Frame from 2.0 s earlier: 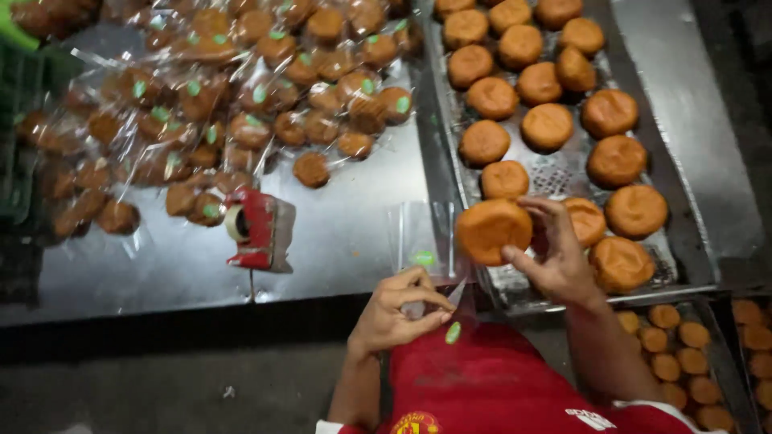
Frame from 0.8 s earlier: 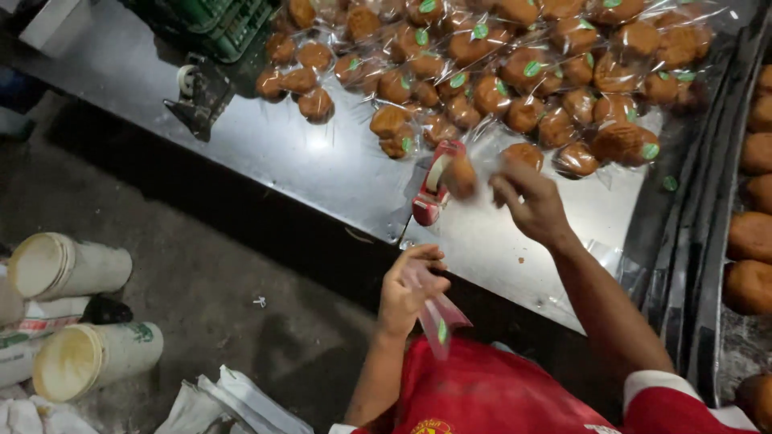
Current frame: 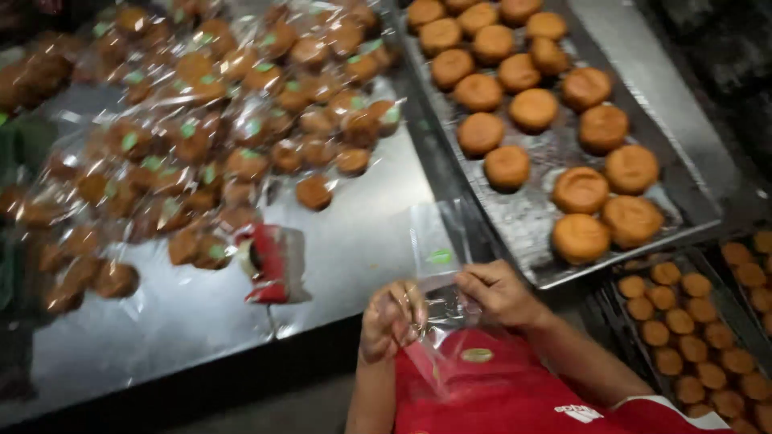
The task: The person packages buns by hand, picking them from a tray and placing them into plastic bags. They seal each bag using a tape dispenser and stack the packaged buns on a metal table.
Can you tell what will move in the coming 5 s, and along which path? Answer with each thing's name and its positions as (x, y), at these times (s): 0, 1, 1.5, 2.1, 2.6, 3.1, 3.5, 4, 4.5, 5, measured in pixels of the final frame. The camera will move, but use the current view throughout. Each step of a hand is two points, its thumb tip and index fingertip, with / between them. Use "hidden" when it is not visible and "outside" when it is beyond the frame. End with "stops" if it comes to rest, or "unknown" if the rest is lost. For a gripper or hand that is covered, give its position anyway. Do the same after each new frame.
round golden bun: (580, 190) (453, 284) (394, 288) (601, 175) (601, 175) (601, 175) (601, 175) (601, 175) (613, 177) (539, 180)
clear plastic bag with green sticker: (458, 338) (438, 336) (362, 374) (383, 342) (378, 318) (450, 319) (529, 297) (594, 303) (599, 305) (443, 329)
left hand: (412, 298)/(412, 306) (448, 331)/(446, 316) (356, 370)/(348, 361) (372, 318)/(366, 307) (365, 272)/(373, 259) (448, 283)/(449, 281) (539, 274)/(526, 267) (564, 264)/(551, 256) (556, 263)/(547, 264) (446, 314)/(443, 302)
right hand: (459, 279)/(455, 289) (488, 285)/(469, 263) (393, 292)/(381, 268) (429, 322)/(401, 284) (505, 296)/(508, 306) (490, 333)/(494, 323) (551, 288)/(554, 279) (610, 272)/(614, 259) (607, 181)/(622, 159) (547, 200)/(562, 161)

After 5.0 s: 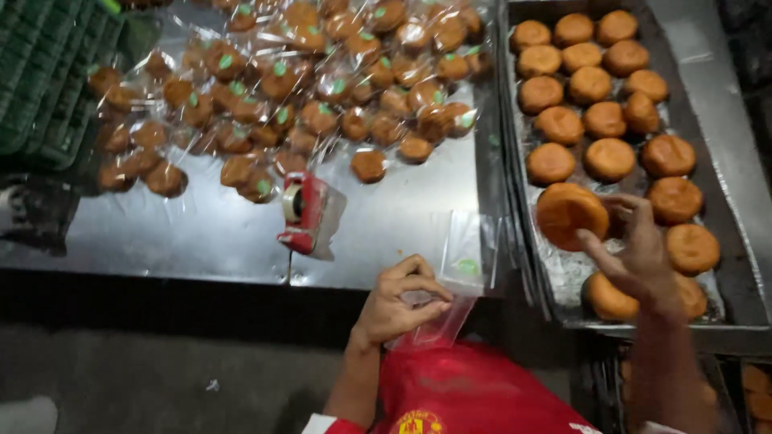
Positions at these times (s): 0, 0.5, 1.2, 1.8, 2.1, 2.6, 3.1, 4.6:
round golden bun: (572, 217) (363, 299) (334, 173) hidden hidden hidden hidden hidden
round golden bun: (612, 297) (612, 297) (612, 297) (612, 297) (600, 296) (573, 265) (432, 319) hidden
clear plastic bag with green sticker: (437, 321) (334, 344) (335, 172) hidden hidden hidden hidden hidden
clear plastic bag with green sticker: hidden hidden (290, 346) (434, 340) (568, 338) (520, 291) (412, 352) hidden
left hand: (443, 308)/(444, 297) (347, 336)/(342, 321) (276, 302)/(276, 282) (426, 287)/(420, 295) (516, 299)/(508, 304) (515, 314)/(523, 300) (421, 349)/(426, 336) (474, 297)/(475, 308)
right hand: (574, 239)/(601, 205) (386, 307)/(373, 289) (363, 196)/(359, 187) (441, 292)/(447, 299) (581, 282)/(581, 270) (591, 281)/(614, 237) (456, 334)/(430, 314) (515, 301)/(511, 313)

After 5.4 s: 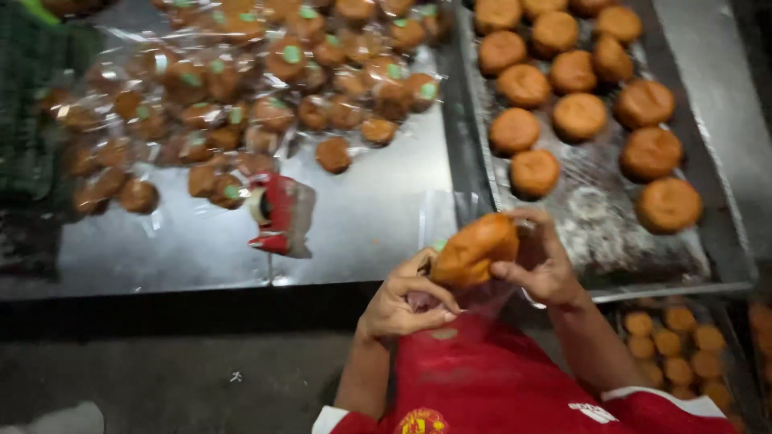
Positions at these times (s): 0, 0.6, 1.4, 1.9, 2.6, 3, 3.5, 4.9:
round golden bun: (475, 251) (346, 327) hidden hidden hidden hidden hidden hidden
round golden bun: (533, 172) (533, 172) (533, 172) (533, 172) (525, 176) (397, 276) (297, 375) hidden
clear plastic bag with green sticker: (468, 316) (331, 373) hidden hidden hidden hidden hidden hidden
clear plastic bag with green sticker: hidden hidden (329, 339) (469, 345) (432, 294) (375, 334) (295, 384) hidden
left hand: (449, 317)/(450, 305) (337, 361)/(330, 348) (317, 302)/(319, 302) (451, 284)/(447, 293) (452, 296)/(442, 286) (378, 326)/(372, 315) (283, 349)/(272, 344) (486, 276)/(474, 272)
right hand: (497, 271)/(509, 217) (353, 355)/(332, 327) (328, 310)/(335, 303) (485, 287)/(483, 317) (528, 191)/(545, 160) (419, 277)/(405, 254) (317, 369)/(304, 363) (598, 116)/(625, 101)

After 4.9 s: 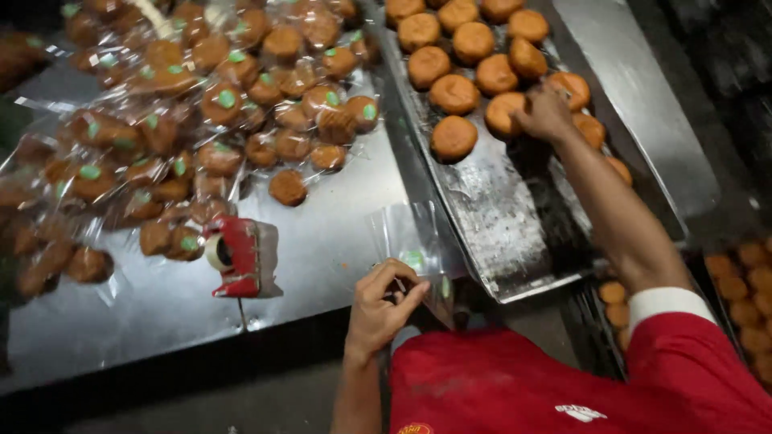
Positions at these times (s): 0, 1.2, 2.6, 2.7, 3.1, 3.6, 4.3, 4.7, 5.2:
round golden bun: (507, 113) (278, 353) hidden hidden hidden hidden hidden hidden hidden
clear plastic bag with green sticker: (434, 295) (303, 341) hidden hidden hidden hidden hidden hidden hidden
stack of clear plastic bags: (408, 239) (408, 239) (407, 237) (411, 237) (412, 240) (346, 268) (284, 342) (285, 362) (307, 376)
left hand: (425, 284)/(413, 282) (252, 389)/(234, 379) (403, 239)/(386, 232) (401, 235)/(383, 229) (405, 237)/(391, 237) (326, 282)/(317, 279) (261, 320)/(277, 309) (261, 332)/(270, 345) (293, 328)/(305, 316)
right hand: (512, 106)/(531, 88) (285, 333)/(274, 333) (424, 277)/(431, 251) (423, 276)/(431, 250) (425, 264)/(443, 240) (359, 270)/(356, 272) (316, 334)/(322, 343) (310, 356)/(317, 342) (325, 341)/(330, 319)

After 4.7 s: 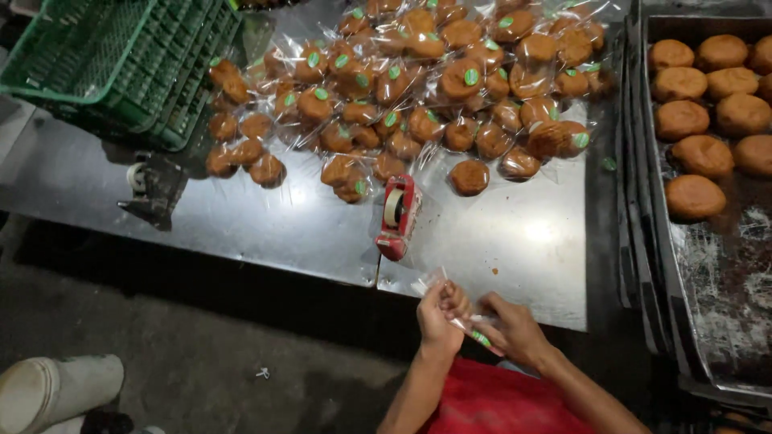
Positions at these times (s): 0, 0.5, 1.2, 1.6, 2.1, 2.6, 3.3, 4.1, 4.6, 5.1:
round golden bun: outside outside outside outside outside (736, 280) (442, 353) (291, 178) stops
stack of clear plastic bags: (458, 313) (508, 333) (601, 334) (668, 361) hidden hidden hidden (441, 320) (605, 342) hidden
clear plastic bag with green sticker: hidden hidden hidden (586, 369) (610, 332) (613, 329) (447, 351) (289, 177) stops
clear plastic bag with green sticker: hidden hidden hidden hidden hidden hidden hidden hidden (691, 356) (767, 303)
left hand: (441, 277)/(446, 292) (499, 285)/(510, 281) (621, 298)/(606, 291) (694, 322)/(677, 332) (727, 314)/(715, 306) (693, 347)/(700, 335) (433, 327)/(429, 315) (451, 276)/(444, 280) (606, 292)/(598, 294) (667, 301)/(662, 292)
right hand: (473, 321)/(480, 312) (517, 312)/(530, 295) (616, 318)/(621, 325) (690, 321)/(681, 344) outside outside (446, 354)/(434, 339) (451, 302)/(459, 294) (651, 305)/(637, 336) outside

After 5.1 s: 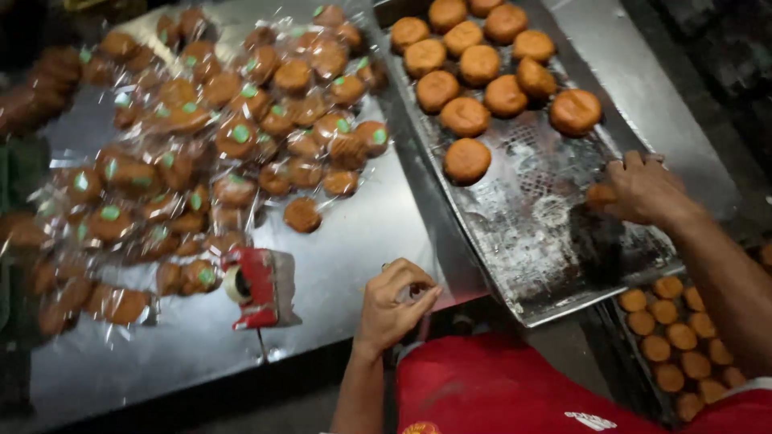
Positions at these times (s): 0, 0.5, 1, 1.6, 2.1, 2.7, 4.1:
round golden bun: (607, 195) (387, 313) outside (161, 290) (150, 295) (139, 300) (139, 300)
stack of clear plastic bags: hidden hidden hidden outside (327, 385) hidden outside
clear plastic bag with green sticker: (449, 295) (403, 351) (368, 412) (186, 270) (165, 283) (139, 300) (139, 300)
clear plastic bag with green sticker: hidden hidden hidden hidden (353, 362) (466, 305) hidden
left hand: (438, 291)/(430, 287) (361, 374)/(355, 364) outside outside/(237, 430) (322, 339)/(317, 341) (432, 300)/(423, 300) outside/(207, 422)
right hand: (593, 202)/(612, 175) (404, 316)/(396, 288) outside (181, 324)/(165, 310) (343, 346)/(346, 345) (476, 170)/(487, 148) (222, 341)/(226, 330)

